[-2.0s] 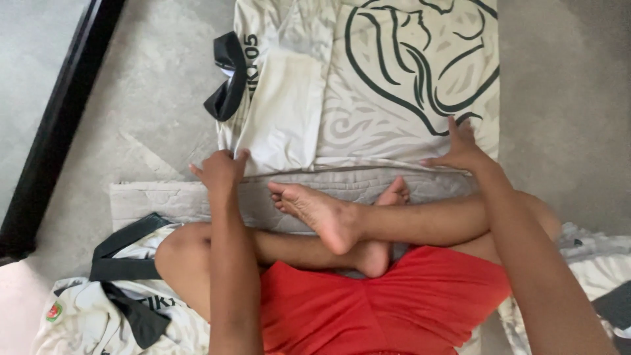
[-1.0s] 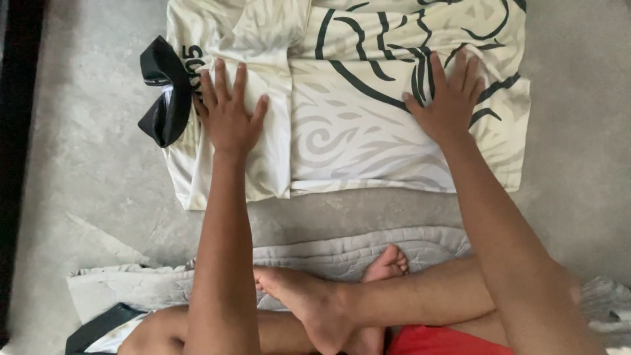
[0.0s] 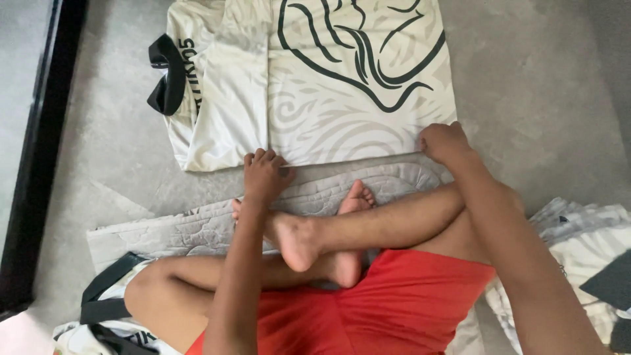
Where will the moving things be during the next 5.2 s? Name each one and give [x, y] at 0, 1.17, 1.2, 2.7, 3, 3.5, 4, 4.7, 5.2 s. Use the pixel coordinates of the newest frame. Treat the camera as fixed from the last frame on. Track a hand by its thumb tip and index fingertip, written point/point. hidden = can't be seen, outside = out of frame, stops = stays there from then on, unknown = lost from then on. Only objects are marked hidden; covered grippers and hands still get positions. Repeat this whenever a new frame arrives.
cream long-sleeved polo shirt with black collar and line drawing: [304, 44] [304, 49] [307, 49] [284, 46] [292, 51] [306, 56] [303, 52] [297, 60] [302, 58]
left hand: [292, 171]/[283, 165] [264, 165]/[248, 170] [264, 165]/[248, 170] [261, 134]/[232, 129] [261, 136]/[232, 131] [266, 142]/[239, 140] [232, 154]/[223, 150] [220, 187]/[207, 180] [297, 183]/[296, 167]
right hand: [425, 146]/[427, 150] [460, 130]/[469, 126] [462, 131]/[471, 126] outside outside [363, 77]/[367, 96] [396, 106]/[402, 115] [421, 116]/[423, 126] [434, 139]/[441, 138]

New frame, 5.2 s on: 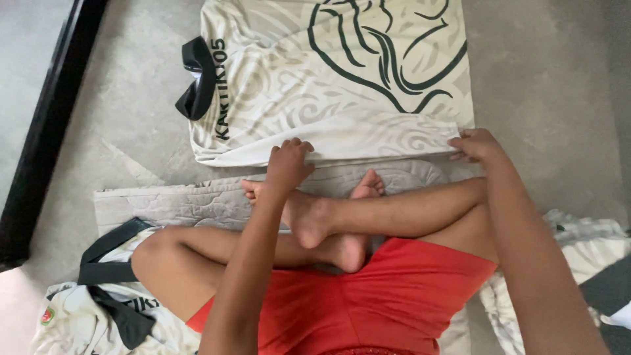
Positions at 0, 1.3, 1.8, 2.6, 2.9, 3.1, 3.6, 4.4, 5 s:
cream long-sleeved polo shirt with black collar and line drawing: [330, 44] [332, 45] [324, 22] [317, 47] [303, 55] [301, 56] [258, 64] [233, 57] [256, 52]
left hand: [311, 167]/[311, 152] [260, 16]/outside outside [214, 139]/[207, 133] [209, 127]/[178, 118] [204, 111]/[193, 109] [164, 97]/[163, 102] [137, 94]/[133, 96] [196, 142]/[183, 147]
right hand: [447, 140]/[453, 140] outside outside [350, 155]/[347, 143] [308, 141]/[303, 127] [247, 146]/[244, 132] [209, 54]/[196, 53] [168, 45]/[147, 24] [205, 17]/[192, 27]

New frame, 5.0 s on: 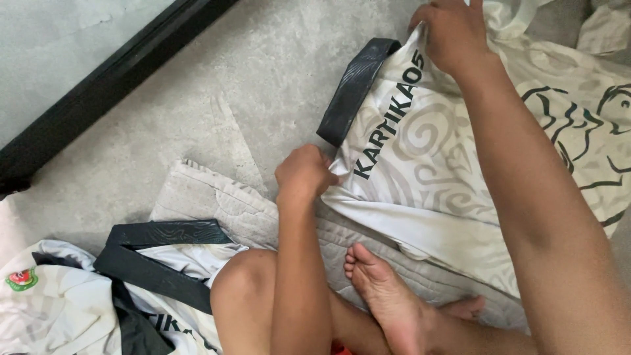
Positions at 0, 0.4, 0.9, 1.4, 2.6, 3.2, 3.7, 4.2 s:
cream long-sleeved polo shirt with black collar and line drawing: [498, 148] [514, 162] [534, 158] [544, 162] [530, 166] [526, 160] [535, 163] [542, 160]
left hand: [341, 181]/[325, 179] [319, 191]/[312, 188] [426, 247]/[430, 233] [454, 274]/[454, 259] [442, 265]/[442, 259] [438, 265]/[438, 260] [439, 259]/[445, 251] [406, 249]/[416, 236]
right hand: [437, 36]/[411, 34] [442, 135]/[446, 120] [558, 291]/[578, 278] [585, 289]/[568, 287] [516, 303]/[520, 288] [516, 289]/[515, 276] [526, 282]/[527, 274] [532, 299]/[535, 279]

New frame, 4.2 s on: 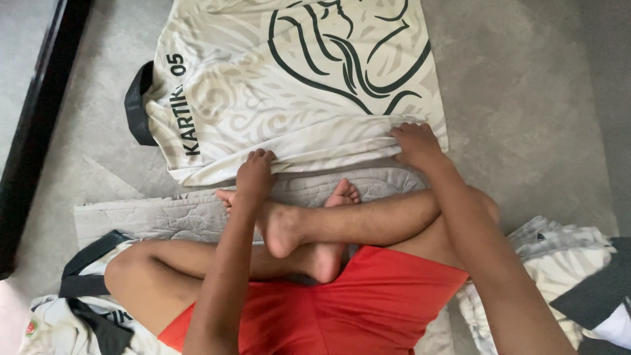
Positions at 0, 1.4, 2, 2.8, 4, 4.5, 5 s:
cream long-sleeved polo shirt with black collar and line drawing: [293, 51] [292, 67] [294, 56] [296, 71] [318, 70] [318, 67] [325, 69]
left hand: [274, 177]/[273, 162] [247, 157]/[247, 150] [258, 113]/[249, 99] [290, 153]/[286, 138] [210, 155]/[204, 158] [286, 147]/[287, 133] [297, 145]/[283, 120]
right hand: [398, 153]/[393, 136] [415, 127]/[409, 122] [412, 95]/[416, 77] [428, 115]/[444, 113] [308, 151]/[304, 144] [307, 139]/[308, 120] [437, 110]/[447, 88]

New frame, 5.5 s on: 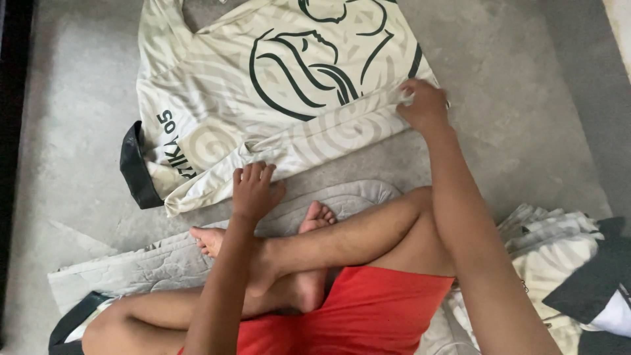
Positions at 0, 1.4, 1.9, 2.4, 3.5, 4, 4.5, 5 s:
cream long-sleeved polo shirt with black collar and line drawing: [273, 89] [274, 113] [274, 114] [276, 114] [285, 111] [288, 107] [277, 107] [277, 106]
left hand: [282, 185]/[272, 168] [280, 165]/[277, 160] [278, 159]/[274, 146] [306, 174]/[292, 148] [161, 183]/[154, 179] [143, 188]/[142, 187] [139, 190]/[135, 197] [134, 192]/[136, 201]
right hand: [400, 106]/[400, 90] [430, 120]/[427, 117] [402, 100]/[408, 88] [351, 146]/[355, 112] [328, 183]/[325, 166] [179, 151]/[170, 151] [134, 138]/[144, 124] [134, 127]/[136, 122]

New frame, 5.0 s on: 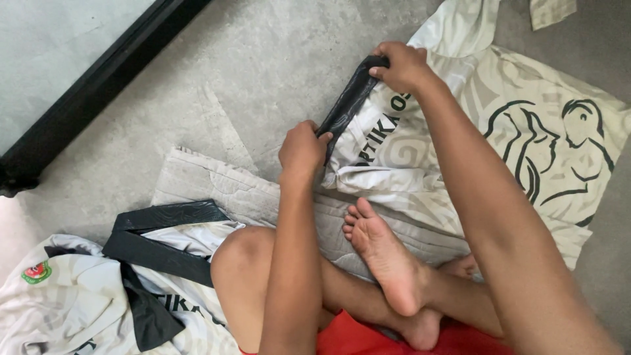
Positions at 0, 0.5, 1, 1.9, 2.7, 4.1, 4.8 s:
cream long-sleeved polo shirt with black collar and line drawing: [488, 148] [481, 148] [477, 153] [477, 153] [477, 153] [474, 156] [479, 159]
left hand: [329, 135]/[319, 143] [331, 148]/[307, 130] [412, 209]/[414, 196] [428, 304]/[400, 288] [392, 255]/[398, 265] [394, 214]/[391, 203] [418, 210]/[407, 205]
right hand: [371, 69]/[372, 65] [392, 138]/[397, 116] [501, 243]/[505, 226] [479, 274]/[481, 267] [452, 255]/[453, 251] [461, 232]/[455, 227] [466, 237]/[460, 226]

